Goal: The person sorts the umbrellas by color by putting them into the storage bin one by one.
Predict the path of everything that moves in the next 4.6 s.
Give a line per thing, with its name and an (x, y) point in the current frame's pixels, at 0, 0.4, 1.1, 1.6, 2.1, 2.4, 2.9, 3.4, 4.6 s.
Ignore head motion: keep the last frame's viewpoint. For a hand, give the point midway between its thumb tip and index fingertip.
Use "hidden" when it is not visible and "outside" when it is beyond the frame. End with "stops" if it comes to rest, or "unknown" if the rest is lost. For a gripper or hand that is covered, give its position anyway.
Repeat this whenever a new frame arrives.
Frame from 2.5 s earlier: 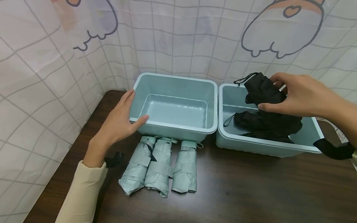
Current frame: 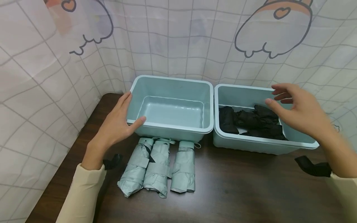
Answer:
right hand: (264, 96) (281, 107) (297, 119) (296, 123) stops

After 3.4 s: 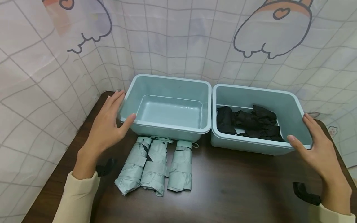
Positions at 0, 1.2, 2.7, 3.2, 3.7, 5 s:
mint green folded umbrella: (133, 165) (133, 165) (134, 164) (133, 165) (134, 164) (123, 172)
left hand: (132, 105) (139, 149) (139, 152) (138, 153) (138, 154) (130, 157)

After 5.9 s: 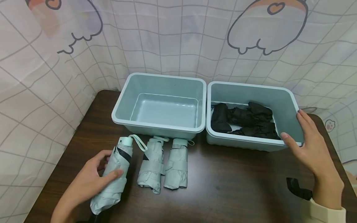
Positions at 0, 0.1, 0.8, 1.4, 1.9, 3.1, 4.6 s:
mint green folded umbrella: (113, 175) (113, 175) (118, 173) (118, 161) (122, 148) (120, 124) (137, 86)
left hand: (123, 160) (123, 159) (125, 158) (125, 146) (127, 133) (130, 114) (146, 83)

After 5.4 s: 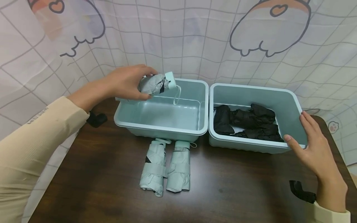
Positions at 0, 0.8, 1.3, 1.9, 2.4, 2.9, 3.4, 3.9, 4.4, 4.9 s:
mint green folded umbrella: (146, 86) (151, 88) (157, 111) stops
left hand: (155, 87) (158, 90) (154, 90) (146, 91) (134, 88) (127, 99) (128, 126) (139, 138) (146, 145) (155, 151)

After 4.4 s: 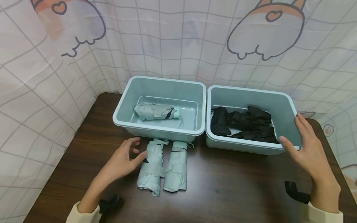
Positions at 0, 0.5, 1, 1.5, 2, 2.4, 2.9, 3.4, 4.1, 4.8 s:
mint green folded umbrella: (151, 167) (151, 167) (152, 166) (153, 167) (153, 167) (153, 167) (149, 169) (143, 174) (133, 176) (131, 168)
left hand: (144, 145) (153, 151) (154, 152) (155, 153) (154, 155) (155, 158) (152, 159) (149, 161) (144, 162) (142, 155)

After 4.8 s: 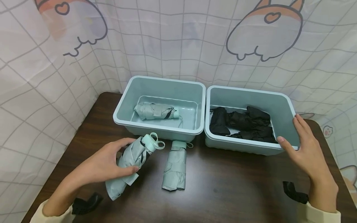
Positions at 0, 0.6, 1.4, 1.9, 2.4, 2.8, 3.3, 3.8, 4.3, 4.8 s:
mint green folded umbrella: (130, 165) (128, 154) (129, 142) (131, 130) (132, 119) (137, 108) (143, 100) (146, 101) (155, 111) (155, 111)
left hand: (141, 154) (140, 143) (143, 131) (143, 120) (144, 113) (148, 102) (152, 99) (155, 102) (156, 103) (152, 103)

